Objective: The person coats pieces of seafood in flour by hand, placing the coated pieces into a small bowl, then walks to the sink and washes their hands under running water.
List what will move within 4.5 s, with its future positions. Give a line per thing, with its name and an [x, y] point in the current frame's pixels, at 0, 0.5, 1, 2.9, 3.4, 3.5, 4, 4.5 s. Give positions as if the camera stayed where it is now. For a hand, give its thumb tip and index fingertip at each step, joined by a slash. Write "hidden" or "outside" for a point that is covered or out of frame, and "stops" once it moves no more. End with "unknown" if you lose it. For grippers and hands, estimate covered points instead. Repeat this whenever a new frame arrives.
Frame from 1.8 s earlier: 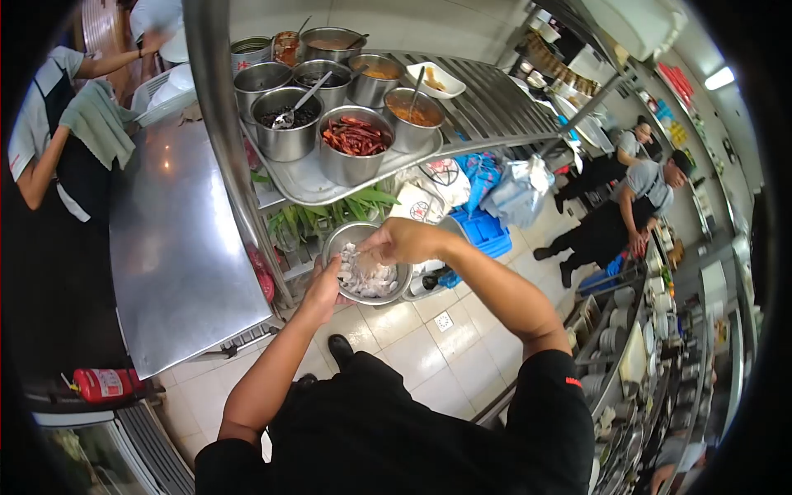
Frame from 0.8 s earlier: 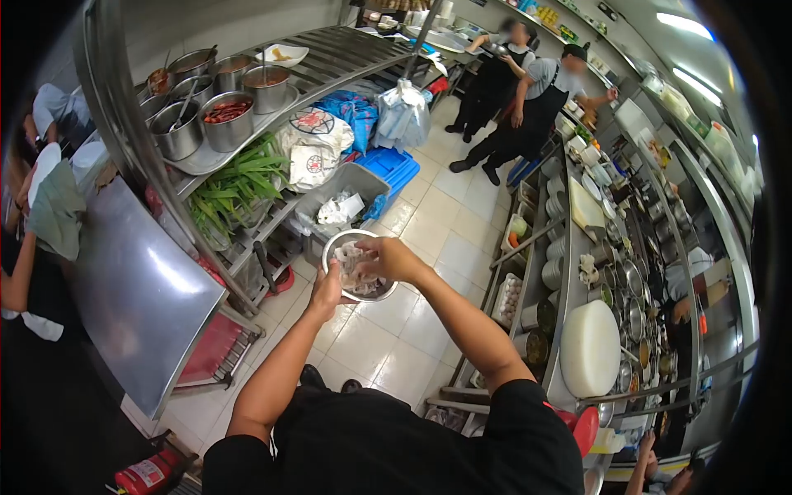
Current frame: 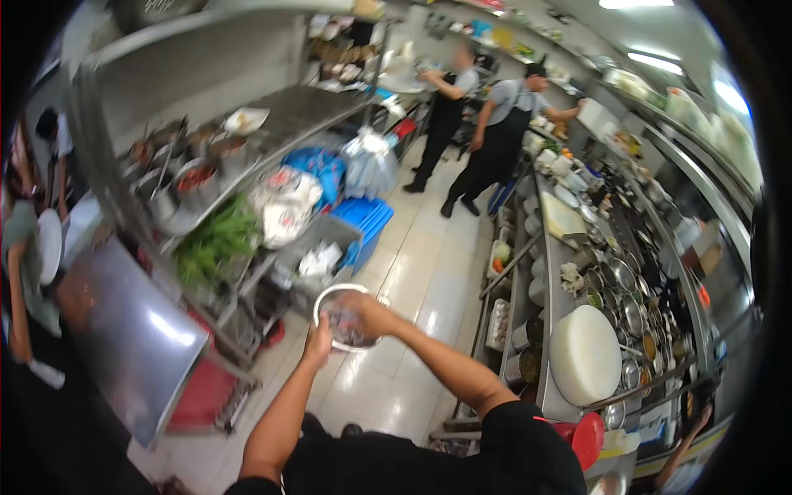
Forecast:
small steel bowl of raw seafood: [348, 318] [361, 319] [361, 312] hidden hidden hidden [496, 307] [467, 423]
handful of raw seafood pieces: [346, 323] [354, 324] [357, 316] hidden hidden hidden hidden [478, 404]
left hand: [322, 312]/[329, 309] [336, 313]/[341, 312] [337, 307]/[347, 308] unknown
right hand: [347, 325]/[337, 307] [349, 326]/[348, 312] [364, 321]/[362, 307] unknown

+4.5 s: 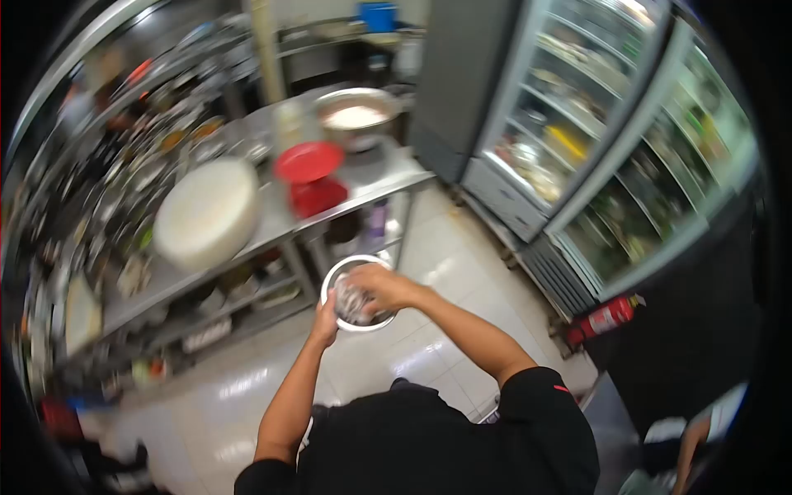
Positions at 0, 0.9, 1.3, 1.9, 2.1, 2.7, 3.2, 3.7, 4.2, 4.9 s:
small steel bowl of raw seafood: [360, 293] [559, 276] [590, 260] [593, 252] [596, 257] [603, 279] [614, 276] [592, 247] [557, 179] [474, 133]
handful of raw seafood pieces: [353, 301] [558, 273] [592, 255] [591, 249] [594, 252] [605, 274] [616, 273] [596, 240] [553, 175] [471, 135]
left hand: [329, 291]/[341, 288] [558, 262]/[554, 266] [589, 239]/[588, 251] [594, 233]/[590, 241] [599, 237]/[593, 246] [605, 262]/[597, 273] [618, 259]/[613, 268] [591, 229]/[588, 240] [549, 168]/[548, 177] [468, 126]/[462, 130]
right hand: [366, 307]/[346, 285] [565, 271]/[564, 273] [592, 254]/[602, 248] [594, 251]/[596, 251] [596, 254]/[600, 246] [609, 273]/[609, 274] [619, 265]/[619, 263] [599, 228]/[599, 230] [552, 173]/[551, 167] [478, 130]/[470, 125]

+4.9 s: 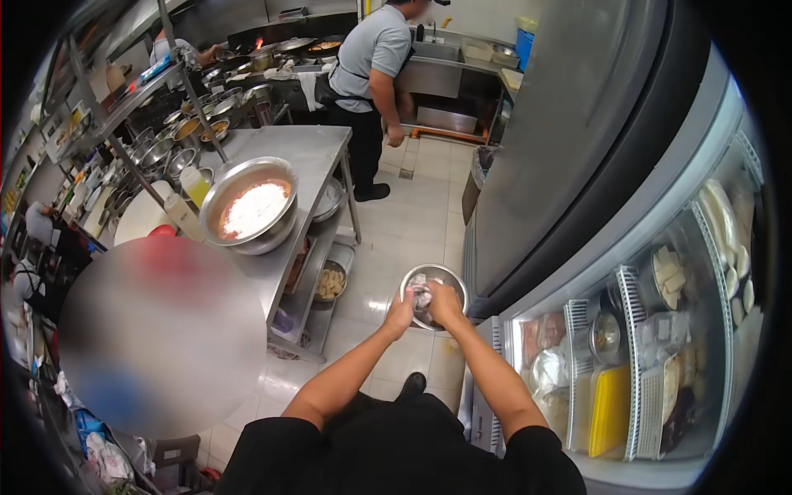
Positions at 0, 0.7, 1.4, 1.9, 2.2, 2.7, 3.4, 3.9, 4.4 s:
small steel bowl of raw seafood: [433, 297] [424, 212] [389, 156] [318, 153] [300, 158] stops
wide steel bowl of white flour: [327, 199] [327, 199] [327, 199] [338, 210] [343, 216] [344, 211] [347, 198] [398, 147] [356, 112]
handful of raw seafood pieces: [424, 297] [418, 212] [390, 159] [320, 154] [301, 160] stops
left hand: [411, 285]/[413, 283] [401, 203]/[407, 208] [370, 152]/[375, 158] [306, 156]/[305, 163] [288, 163]/[290, 174] [275, 178]/[274, 194] [279, 160]/[269, 171] [231, 146]/[220, 151] [186, 159]/[176, 168]
right hand: [431, 301]/[429, 284] [414, 205]/[412, 197] [395, 128]/[393, 126] [357, 185]/[360, 190] [347, 204]/[341, 201] [334, 192]/[334, 195] [365, 188]/[367, 191] [425, 138]/[423, 141] [384, 103]/[387, 108]

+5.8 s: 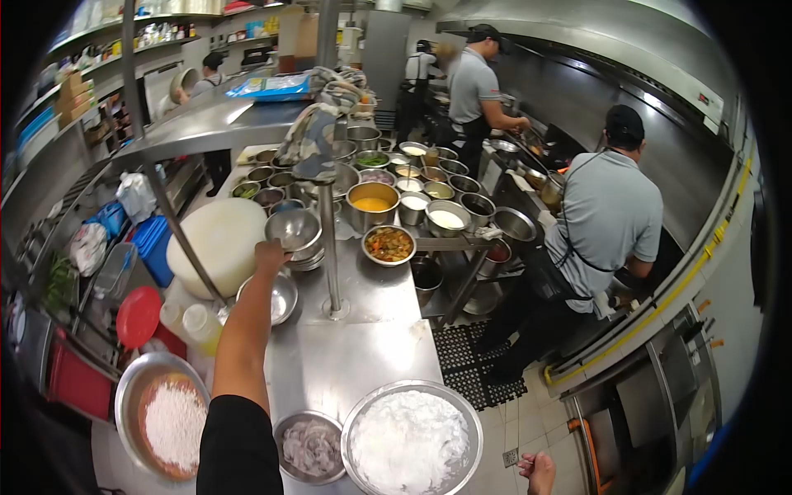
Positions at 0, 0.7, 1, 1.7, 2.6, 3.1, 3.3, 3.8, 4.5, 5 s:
small empty steel bowl: [293, 230] [248, 482] outside outside outside outside outside stops
handful of raw seafood pieces: [311, 449] [311, 449] [307, 455] [310, 427] [312, 431] [316, 423] [315, 432] [313, 434] stops
left hand: [284, 249]/[277, 247] outside outside outside outside stops
right hand: [543, 454]/[530, 457] [423, 459]/[428, 457] [278, 476]/[282, 457] [304, 461]/[304, 439] [300, 445]/[296, 431] [304, 439]/[300, 419] [311, 465]/[308, 437] [299, 460]/[301, 439] [298, 466]/[289, 440] [301, 466]/[288, 442]

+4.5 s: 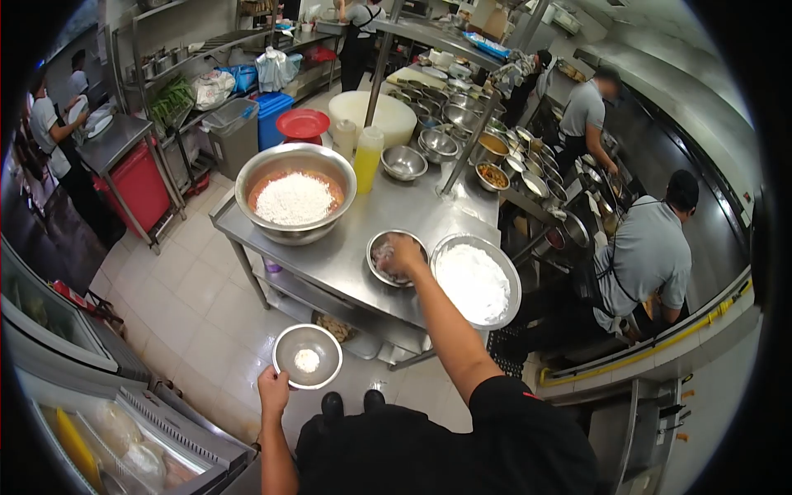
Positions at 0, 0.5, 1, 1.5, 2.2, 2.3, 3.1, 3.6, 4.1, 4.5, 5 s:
small empty steel bowl: [307, 356] [302, 356] [304, 356] [302, 355] [265, 318] [266, 317] [337, 332] [323, 339] [333, 337] [328, 341] [315, 352]
handful of raw seafood pieces: [390, 259] [391, 262] [394, 263] [394, 264] [393, 263] [393, 264] [392, 265] [397, 261] [406, 250] [407, 242] [445, 193]
left hand: [284, 372]/[288, 373] [281, 371]/[284, 372] [282, 371]/[285, 371] [281, 371]/[285, 371] [258, 344]/[256, 353] [256, 343]/[254, 349] [315, 350]/[316, 348] [303, 360]/[305, 358] [314, 357]/[314, 356] [311, 361]/[312, 358] [299, 371]/[300, 369]
right hand: [385, 264]/[390, 243] [387, 265]/[388, 243] [392, 262]/[393, 246] [398, 258]/[396, 246] [384, 268]/[384, 249] [385, 270]/[385, 255] [394, 275]/[383, 258] [408, 256]/[404, 249] [413, 243]/[407, 236] [414, 233]/[407, 227] [453, 188]/[443, 181]

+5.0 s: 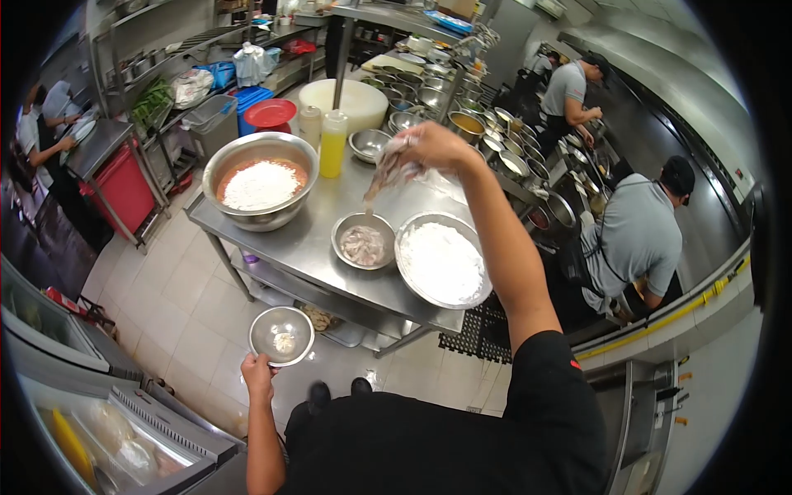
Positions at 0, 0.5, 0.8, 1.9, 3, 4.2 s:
small empty steel bowl: [282, 337] [295, 326] [304, 328] [310, 327] [302, 333] [298, 333]
handful of raw seafood pieces: [392, 165] [460, 215] [447, 265] [444, 277] [443, 263] [435, 267]
left hand: [267, 356]/[268, 354] [278, 345]/[278, 344] [286, 345]/[286, 343] [294, 345]/[295, 342] [286, 350]/[286, 349] [283, 351]/[284, 350]
right hand: [400, 159]/[391, 152] [466, 214]/[457, 208] [450, 260]/[443, 247] [434, 286]/[437, 257] [457, 263]/[451, 245] [442, 261]/[447, 242]

